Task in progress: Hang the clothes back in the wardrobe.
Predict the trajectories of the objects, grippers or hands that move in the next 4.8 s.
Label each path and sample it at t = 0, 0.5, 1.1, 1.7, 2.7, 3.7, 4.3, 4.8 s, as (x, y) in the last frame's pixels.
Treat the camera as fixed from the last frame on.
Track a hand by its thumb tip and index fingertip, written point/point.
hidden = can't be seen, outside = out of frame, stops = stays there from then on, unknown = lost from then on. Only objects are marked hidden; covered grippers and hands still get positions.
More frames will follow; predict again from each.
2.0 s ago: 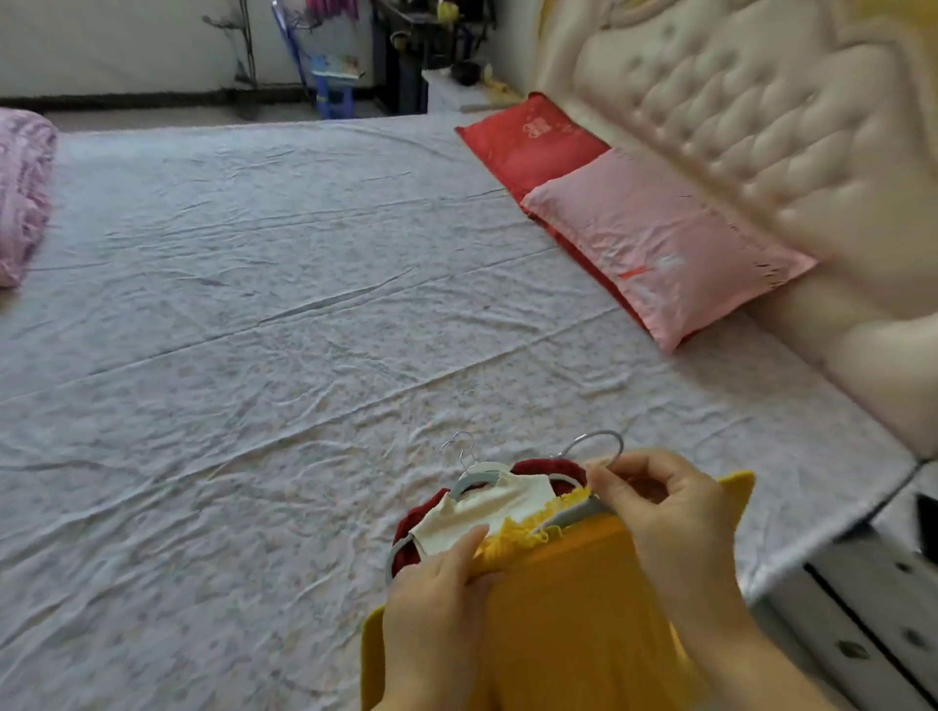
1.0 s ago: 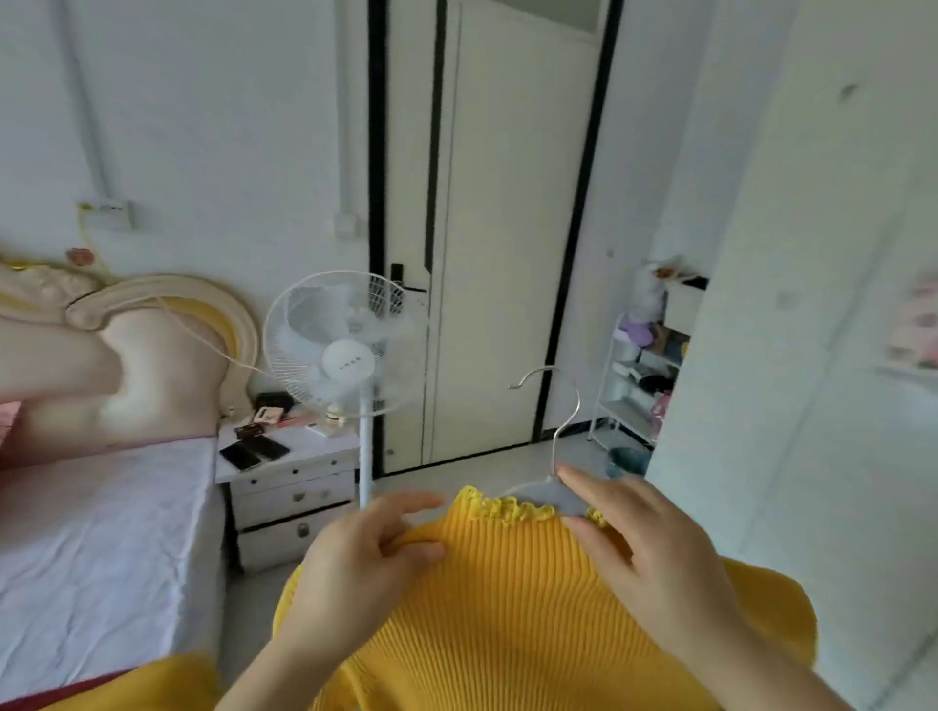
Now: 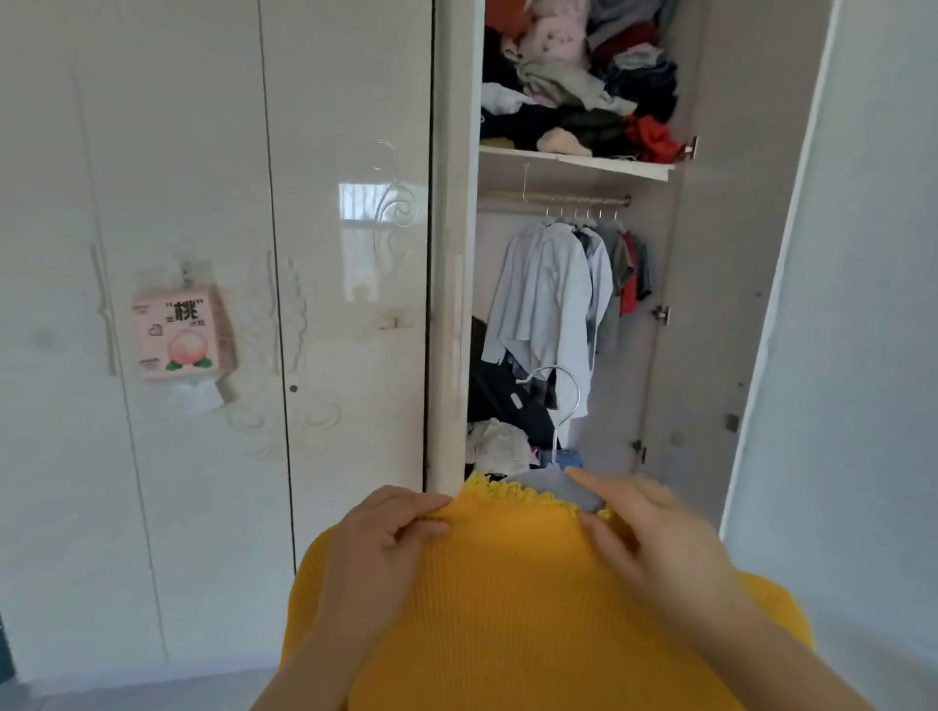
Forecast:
yellow ribbed sweater on a hanger: (520, 616) (621, 474) (588, 381) (573, 325) (542, 258) (536, 281) hidden hidden
left hand: (442, 523)/(461, 507) (578, 408)/(568, 379) (549, 328)/(543, 309) (541, 294)/(536, 283) (517, 242)/(513, 226) (487, 278)/(480, 264) (463, 394)/(445, 390) (525, 495)/(515, 510)
right hand: (574, 536)/(561, 482) (656, 391)/(644, 367) (599, 319)/(594, 302) (574, 280)/(568, 268) (547, 213)/(540, 211) (499, 265)/(495, 254) (469, 386)/(455, 380) (506, 477)/(489, 485)

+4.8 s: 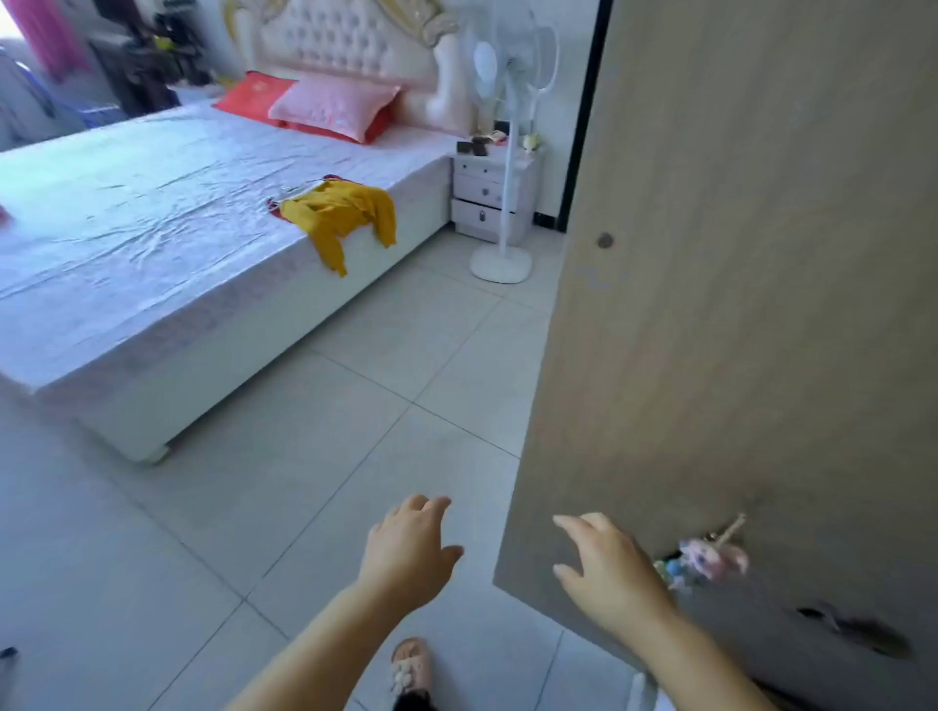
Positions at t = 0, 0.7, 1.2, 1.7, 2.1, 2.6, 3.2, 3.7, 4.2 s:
left hand: (467, 534)/(450, 483) (256, 339)/(248, 322) (281, 228)/(274, 221) (288, 178)/(283, 175) (290, 151)/(288, 154) (297, 135)/(292, 140) (281, 139)/(277, 145) (280, 165)/(276, 171) (279, 171)/(273, 176)
right hand: (549, 554)/(548, 503) (322, 329)/(326, 310) (329, 227)/(330, 217) (323, 173)/(325, 168) (319, 148)/(320, 146) (318, 134)/(316, 134) (300, 138)/(298, 142) (292, 173)/(288, 178) (287, 175)/(285, 175)

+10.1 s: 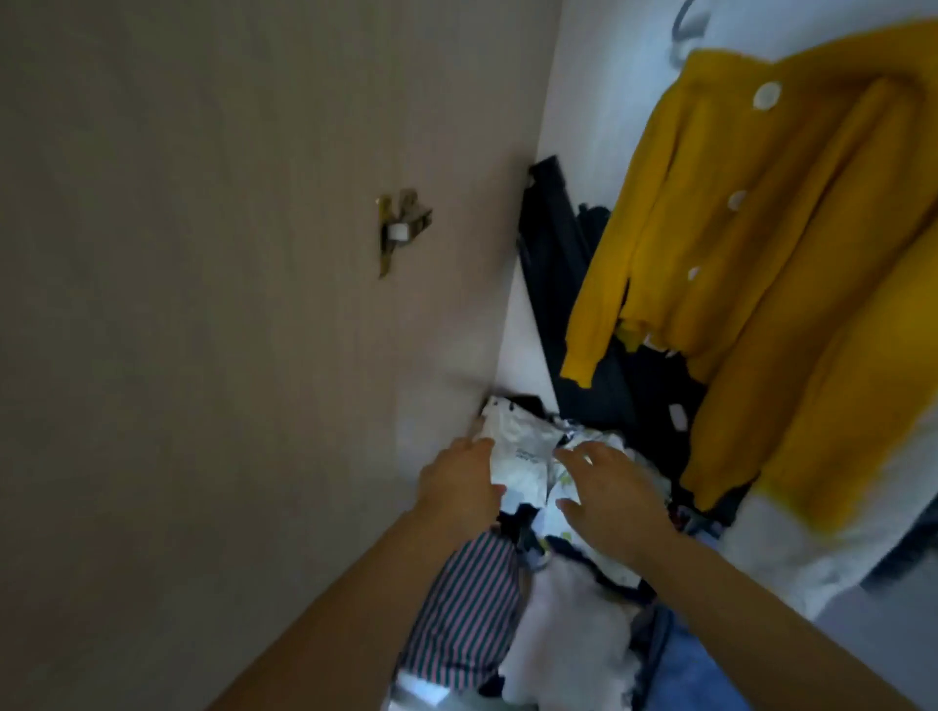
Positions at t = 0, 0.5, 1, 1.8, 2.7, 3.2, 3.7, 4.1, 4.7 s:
left hand: (502, 476)/(493, 445) outside unknown
right hand: (550, 486)/(548, 433) outside unknown

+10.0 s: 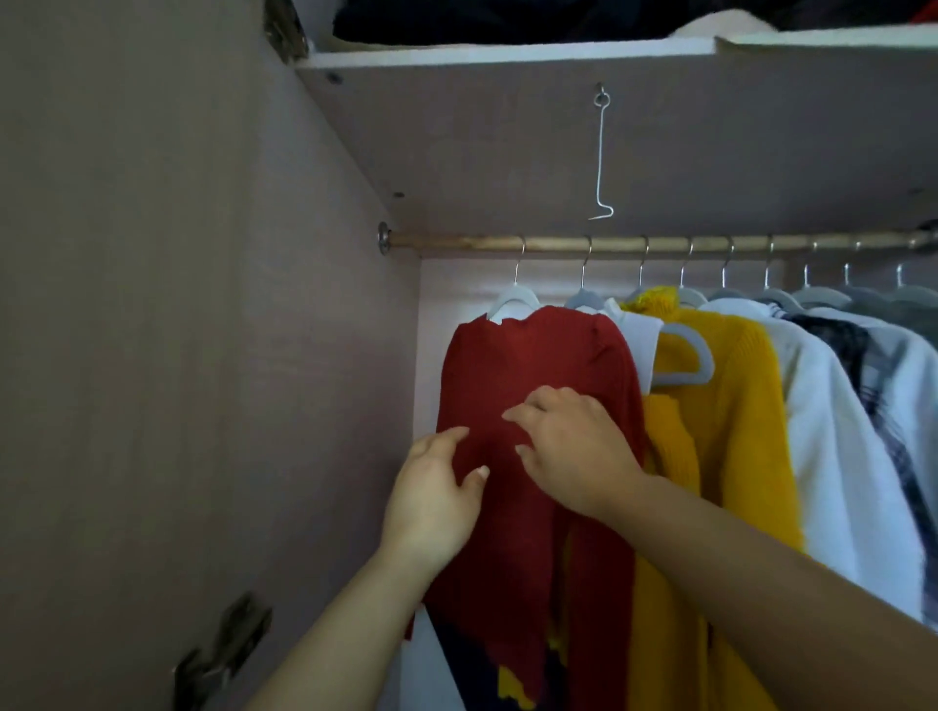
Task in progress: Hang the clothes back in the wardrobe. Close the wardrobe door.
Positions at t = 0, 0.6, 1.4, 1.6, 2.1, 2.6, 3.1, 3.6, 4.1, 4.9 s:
white wardrobe door with gold swirls and a hook: (125, 352) (125, 352) (125, 352) (127, 482) (277, 481) (473, 490) (482, 505) (458, 500) (465, 525) outside
left hand: (483, 454)/(465, 407) outside unknown
right hand: (510, 438)/(496, 401) outside unknown

